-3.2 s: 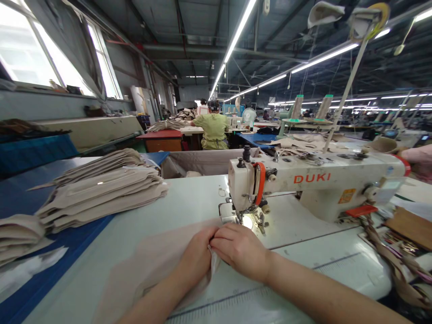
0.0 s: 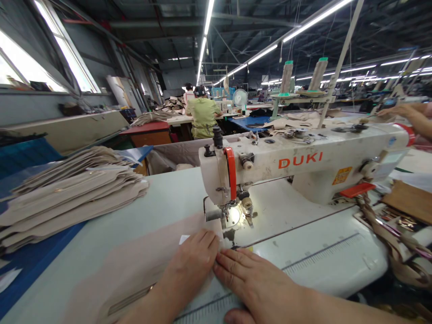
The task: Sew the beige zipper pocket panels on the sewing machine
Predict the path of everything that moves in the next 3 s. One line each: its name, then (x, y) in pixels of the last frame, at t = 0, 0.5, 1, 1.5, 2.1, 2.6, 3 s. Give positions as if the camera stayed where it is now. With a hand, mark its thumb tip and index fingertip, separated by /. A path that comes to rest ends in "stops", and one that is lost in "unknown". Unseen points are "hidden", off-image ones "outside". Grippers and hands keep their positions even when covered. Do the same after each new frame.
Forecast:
beige zipper pocket panel: (145, 274) (144, 274) (144, 278) (159, 259) (166, 246) (165, 245) (165, 241)
small white label: (185, 239) (184, 240) (183, 240) (191, 230) (195, 222) (196, 220) hidden
left hand: (208, 249)/(216, 250) (207, 249)/(217, 248) (209, 252)/(219, 241) (217, 241)/(226, 229) (220, 232)/(228, 222) (220, 230)/(227, 221) (216, 228)/(223, 218)
right hand: outside/(212, 267) (225, 315)/(212, 271) (225, 250)/(223, 248) (230, 235)/(229, 237) (231, 227)/(232, 230) (232, 230)/(233, 233) (232, 231)/(234, 234)

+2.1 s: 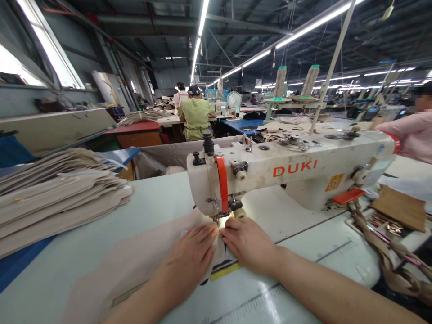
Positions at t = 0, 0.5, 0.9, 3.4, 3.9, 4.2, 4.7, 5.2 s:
beige zipper pocket panel: (149, 265) (148, 264) (148, 257) (23, 205) stops
right hand: (223, 239)/(224, 242) (224, 242)/(225, 245) (224, 243)/(226, 246) (220, 267)/(216, 271) (221, 264)/(217, 272) (221, 261)/(218, 271) (219, 268)/(219, 275) (216, 284)/(206, 280)

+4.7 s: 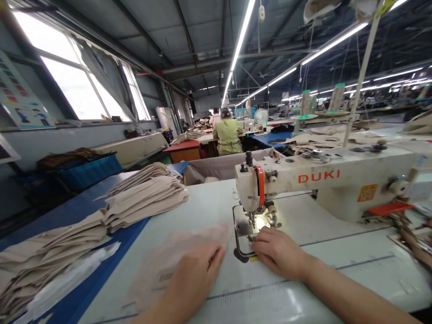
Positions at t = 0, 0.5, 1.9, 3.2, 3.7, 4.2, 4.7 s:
beige zipper pocket panel: (177, 265) (195, 271) (195, 279) (198, 261) (193, 261) (194, 259) (195, 252)
small white label: hidden hidden (116, 263) (248, 233) (217, 233) stops
left hand: (222, 249)/(220, 265) (227, 267)/(228, 242) (108, 272)/(116, 277) (239, 241)/(247, 238) (236, 237)/(241, 241) (236, 244)/(245, 247) (236, 242)/(245, 246)
right hand: (256, 250)/(256, 257) (255, 257)/(247, 254) (250, 274)/(244, 277) (257, 237)/(253, 241) (253, 269)/(248, 266) stops

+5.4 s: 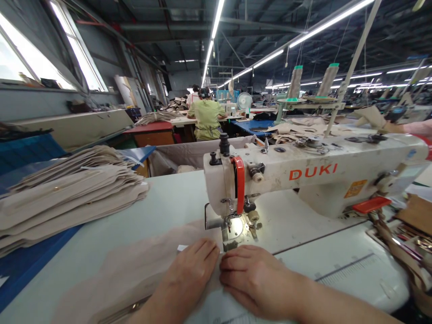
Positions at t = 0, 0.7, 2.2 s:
beige zipper pocket panel: (145, 283) (139, 291) (159, 265)
small white label: (183, 248) (182, 253) (197, 232)
left hand: (203, 255)/(219, 257) (203, 261)/(218, 259) (223, 244)/(230, 233)
right hand: (225, 290)/(223, 289) (228, 262)/(222, 258) (234, 240)/(234, 241)

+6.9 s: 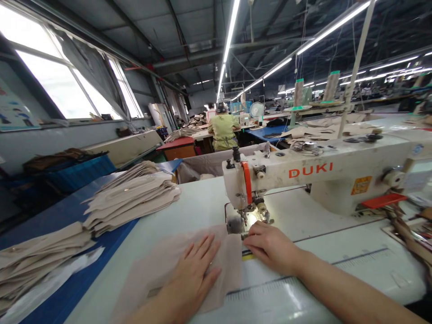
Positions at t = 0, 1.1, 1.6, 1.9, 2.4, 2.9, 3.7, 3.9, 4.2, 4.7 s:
beige zipper pocket panel: (181, 274) (186, 284) (188, 283) (188, 284) (189, 281) (176, 282) (183, 269) (180, 266) (181, 262) (180, 261)
small white label: hidden (48, 289) (47, 290) (39, 296) (39, 289) (226, 256) (236, 246) (233, 243) (235, 239) (237, 240)
left hand: (218, 268)/(221, 244) (44, 299)/(56, 290) (30, 310)/(43, 313) (22, 310)/(33, 314) (23, 290)/(32, 292) (212, 258)/(219, 259) (227, 243)/(234, 245) (227, 239)/(233, 244) (228, 238)/(234, 242) (230, 242)/(235, 246)
right hand: (248, 245)/(245, 251) (245, 268)/(237, 268) (246, 269)/(237, 270) (246, 269)/(239, 272) (245, 266)/(238, 270) (241, 262)/(234, 252) (245, 246)/(242, 250) (242, 274)/(240, 273) (243, 270)/(240, 268) (243, 272)/(242, 273)

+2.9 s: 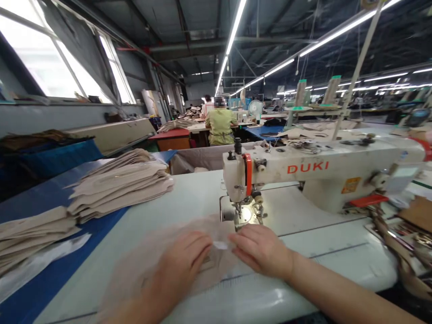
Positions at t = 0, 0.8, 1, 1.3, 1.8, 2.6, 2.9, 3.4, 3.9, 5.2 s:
beige zipper pocket panel: (169, 268) (176, 256) (172, 255) (173, 251) (172, 249) (174, 243) (177, 244) (176, 245) (173, 246) (187, 232)
small white label: (220, 245) (229, 236) (226, 234) (228, 231) (230, 232) (202, 224) (202, 225) (202, 227) (202, 229) (213, 214)
left hand: (207, 246)/(212, 248) (221, 234)/(227, 236) (220, 230)/(226, 236) (221, 229)/(227, 233) (223, 233)/(228, 238) (216, 231)/(229, 234) (218, 233)/(230, 235) (221, 233)/(231, 234) (222, 240)/(233, 233) (235, 225)/(241, 219)
right hand: (235, 251)/(228, 242) (239, 236)/(235, 240) (234, 263)/(232, 262) (234, 259)/(231, 258) (235, 261)/(233, 262) (236, 247)/(235, 252) (236, 241)/(233, 242) (235, 241)/(234, 240) (235, 238)/(235, 240) (243, 226)/(243, 227)

